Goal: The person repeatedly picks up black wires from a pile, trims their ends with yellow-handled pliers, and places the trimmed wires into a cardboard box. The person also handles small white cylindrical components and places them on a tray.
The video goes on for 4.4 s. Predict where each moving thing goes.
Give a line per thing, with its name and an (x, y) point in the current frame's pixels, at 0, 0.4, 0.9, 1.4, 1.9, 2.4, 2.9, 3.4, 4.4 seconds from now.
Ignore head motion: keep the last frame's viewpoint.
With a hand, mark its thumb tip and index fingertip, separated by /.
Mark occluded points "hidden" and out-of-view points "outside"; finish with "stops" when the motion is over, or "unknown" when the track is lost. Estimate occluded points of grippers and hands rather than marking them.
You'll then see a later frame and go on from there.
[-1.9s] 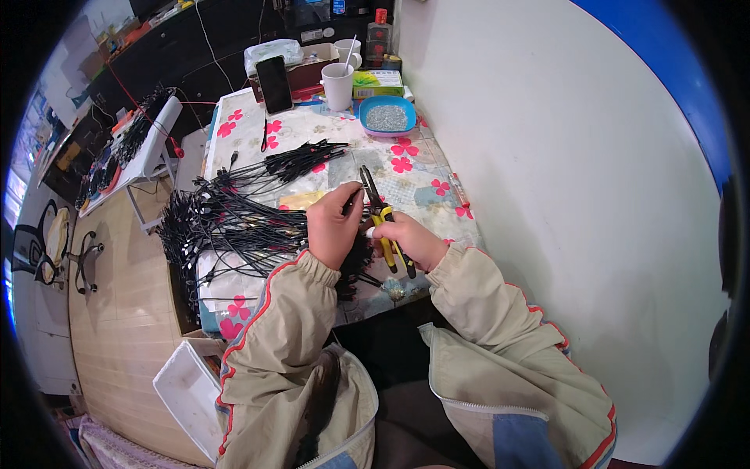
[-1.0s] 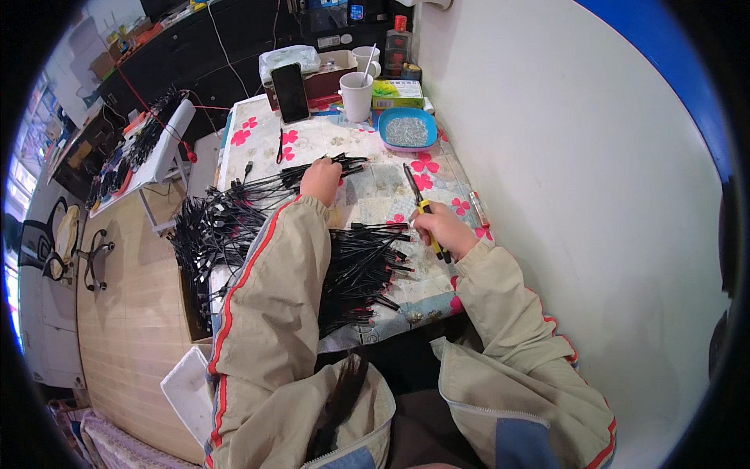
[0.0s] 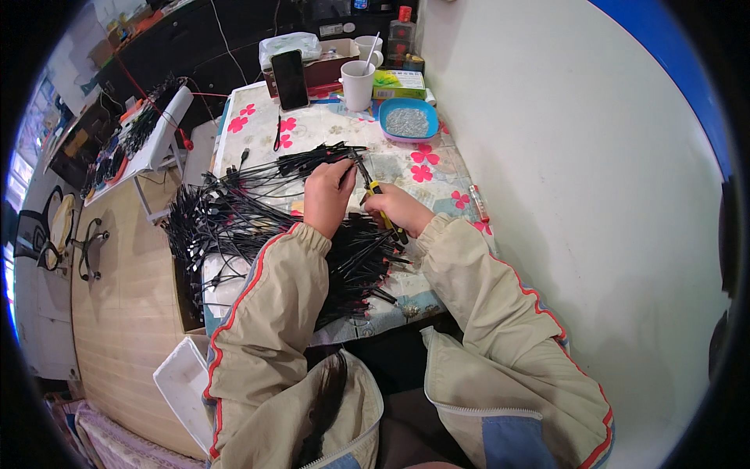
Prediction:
yellow-handled pliers: (375, 189) (378, 192) (375, 192) (382, 199) (403, 188) (377, 181) (378, 187) (380, 194) (405, 184)
black cable: hidden hidden hidden hidden hidden (347, 161) (352, 171) (354, 177) hidden
left hand: (353, 170)/(351, 163) (354, 173)/(352, 167) (357, 176)/(356, 169) (360, 187)/(358, 180) (321, 157)/(319, 149) (353, 162)/(349, 156) (356, 171)/(353, 163) (360, 179)/(357, 171) (353, 155)/(353, 151)
right hand: (365, 205)/(372, 211) (368, 205)/(374, 211) (366, 208)/(369, 208) (375, 217)/(379, 218) (395, 201)/(396, 201) (366, 196)/(368, 199) (369, 204)/(373, 205) (373, 209)/(378, 207) (396, 201)/(396, 199)

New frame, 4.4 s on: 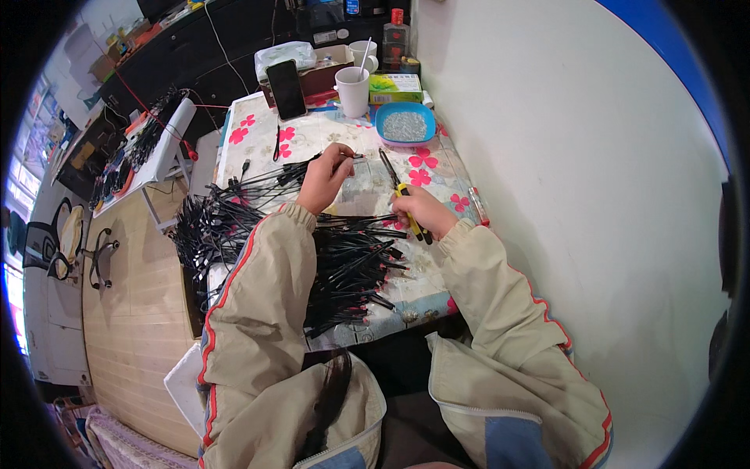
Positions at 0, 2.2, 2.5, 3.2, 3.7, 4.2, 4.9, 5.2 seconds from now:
yellow-handled pliers: (402, 190) (403, 191) (388, 190) (361, 197) (363, 195) (387, 191) (378, 187) (366, 191)
black cable: hidden hidden (300, 154) (333, 182) (329, 185) (366, 216) hidden hidden
left hand: (350, 162)/(350, 159) (288, 140)/(288, 134) (308, 156)/(305, 151) (337, 184)/(337, 177) (340, 179)/(339, 172) (353, 205)/(350, 199) (346, 167)/(344, 164) (350, 174)/(347, 170)
right hand: (394, 207)/(394, 205) (393, 208)/(390, 203) (381, 204)/(376, 198) (352, 214)/(356, 215) (352, 212)/(356, 216) (375, 204)/(379, 206) (369, 202)/(373, 205) (356, 206)/(361, 211)

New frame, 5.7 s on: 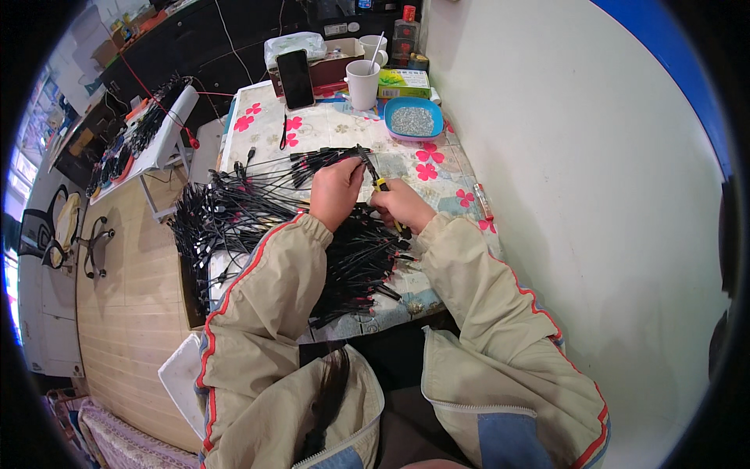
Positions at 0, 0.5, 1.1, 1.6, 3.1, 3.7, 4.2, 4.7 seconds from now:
yellow-handled pliers: (381, 185) (383, 191) (399, 183) (378, 187) (414, 187) (381, 191) (370, 194) (374, 197)
black cable: hidden hidden (325, 148) (351, 168) hidden hidden hidden hidden
black cable: hidden hidden hidden hidden (358, 144) (328, 173) (334, 182) (338, 187)
left hand: (362, 167)/(360, 166) (365, 185)/(365, 177) (335, 148)/(334, 146) (356, 170)/(357, 163) (358, 148)/(356, 142) (344, 164)/(344, 157) (349, 174)/(344, 165) (353, 177)/(349, 169)
right hand: (370, 202)/(373, 206) (377, 206)/(381, 209) (391, 198)/(395, 200) (368, 202)/(369, 200) (403, 199)/(405, 197) (371, 207)/(371, 205) (358, 213)/(362, 216) (364, 214)/(367, 215)

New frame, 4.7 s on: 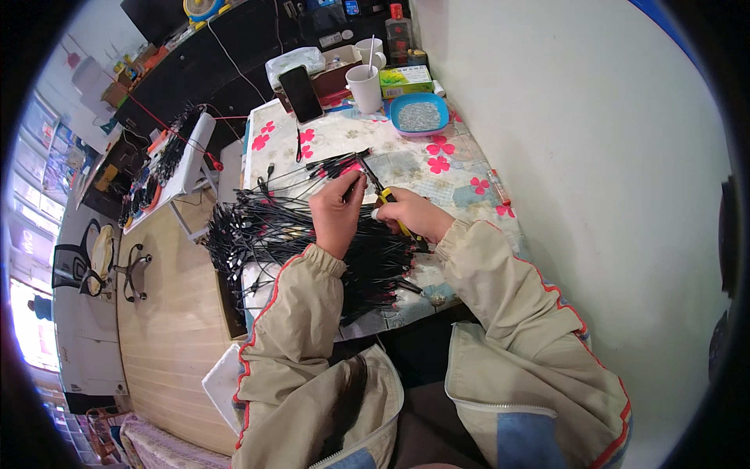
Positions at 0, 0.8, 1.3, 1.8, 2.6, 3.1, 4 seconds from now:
yellow-handled pliers: (386, 196) (389, 198) (424, 179) (422, 180) (381, 189) (382, 188) (441, 173)
black cable: hidden hidden hidden (332, 146) (348, 182) (351, 183) hidden
left hand: (362, 180)/(357, 173) (364, 184)/(364, 178) (356, 164)/(354, 159) (334, 149)/(332, 145) (358, 172)/(356, 164) (360, 175)/(359, 168) (376, 191)/(372, 176)
right hand: (378, 213)/(382, 214) (380, 216)/(385, 211) (415, 193)/(418, 193) (415, 192)/(417, 190) (369, 205)/(372, 203) (374, 205)/(378, 205) (428, 186)/(424, 182)

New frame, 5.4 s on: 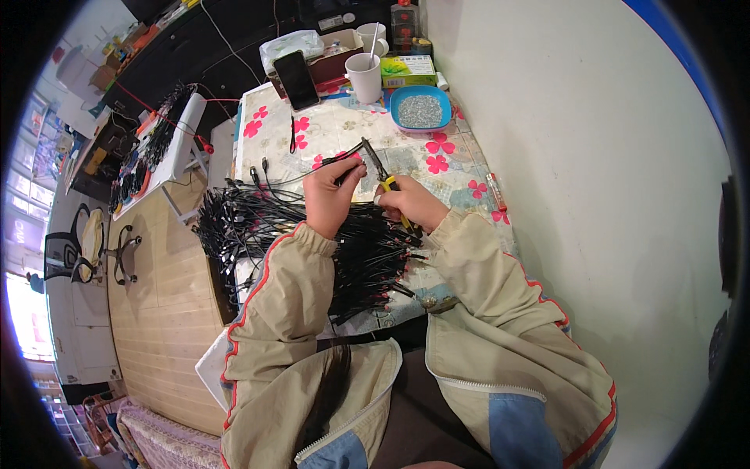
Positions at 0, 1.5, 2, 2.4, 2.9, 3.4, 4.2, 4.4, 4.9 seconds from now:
yellow-handled pliers: (388, 183) (386, 158) (379, 190) (378, 192) (399, 185) (421, 206) (467, 242) stops
black cable: (345, 175) (355, 182) (342, 172) (345, 172) (302, 162) (32, 275) (191, 306) (131, 164) hidden
left hand: (362, 169)/(361, 163) (358, 187)/(360, 184) (344, 172)/(348, 167) (346, 172)/(349, 167) (309, 151)/(312, 146) unknown
right hand: (377, 203)/(379, 200) (372, 178)/(370, 176) (365, 207)/(368, 202) (365, 211)/(370, 200) (391, 196)/(386, 191) (416, 217)/(413, 208) (459, 252)/(458, 234) (457, 259)/(459, 242) (453, 263)/(454, 241)

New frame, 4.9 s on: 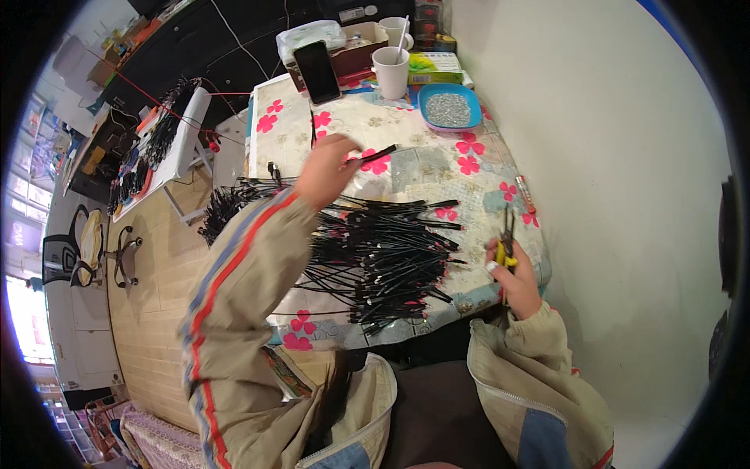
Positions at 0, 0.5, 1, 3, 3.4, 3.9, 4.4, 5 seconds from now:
yellow-handled pliers: (505, 251) (472, 206) (430, 214) (480, 210) (480, 210) (480, 210) (480, 210) hidden
large bundle of black cables: (346, 249) (346, 249) (346, 249) (346, 249) (346, 249) (370, 249) (151, 222) (223, 233)
black cable: (373, 156) (383, 151) (391, 194) hidden hidden hidden hidden hidden
left hand: (349, 163)/(350, 152) (387, 157)/(390, 148) (401, 194)/(405, 187) (372, 316)/(365, 251) (405, 213)/(375, 170) (412, 245)/(401, 229) (145, 258)/(126, 223) (221, 247)/(211, 243)
right hand: (490, 267)/(490, 245) (457, 221)/(452, 210) (418, 234)/(416, 217) (440, 345)/(423, 330) (417, 312)/(399, 303) (410, 240)/(394, 243) (153, 283)/(159, 258) (225, 263)/(229, 252)

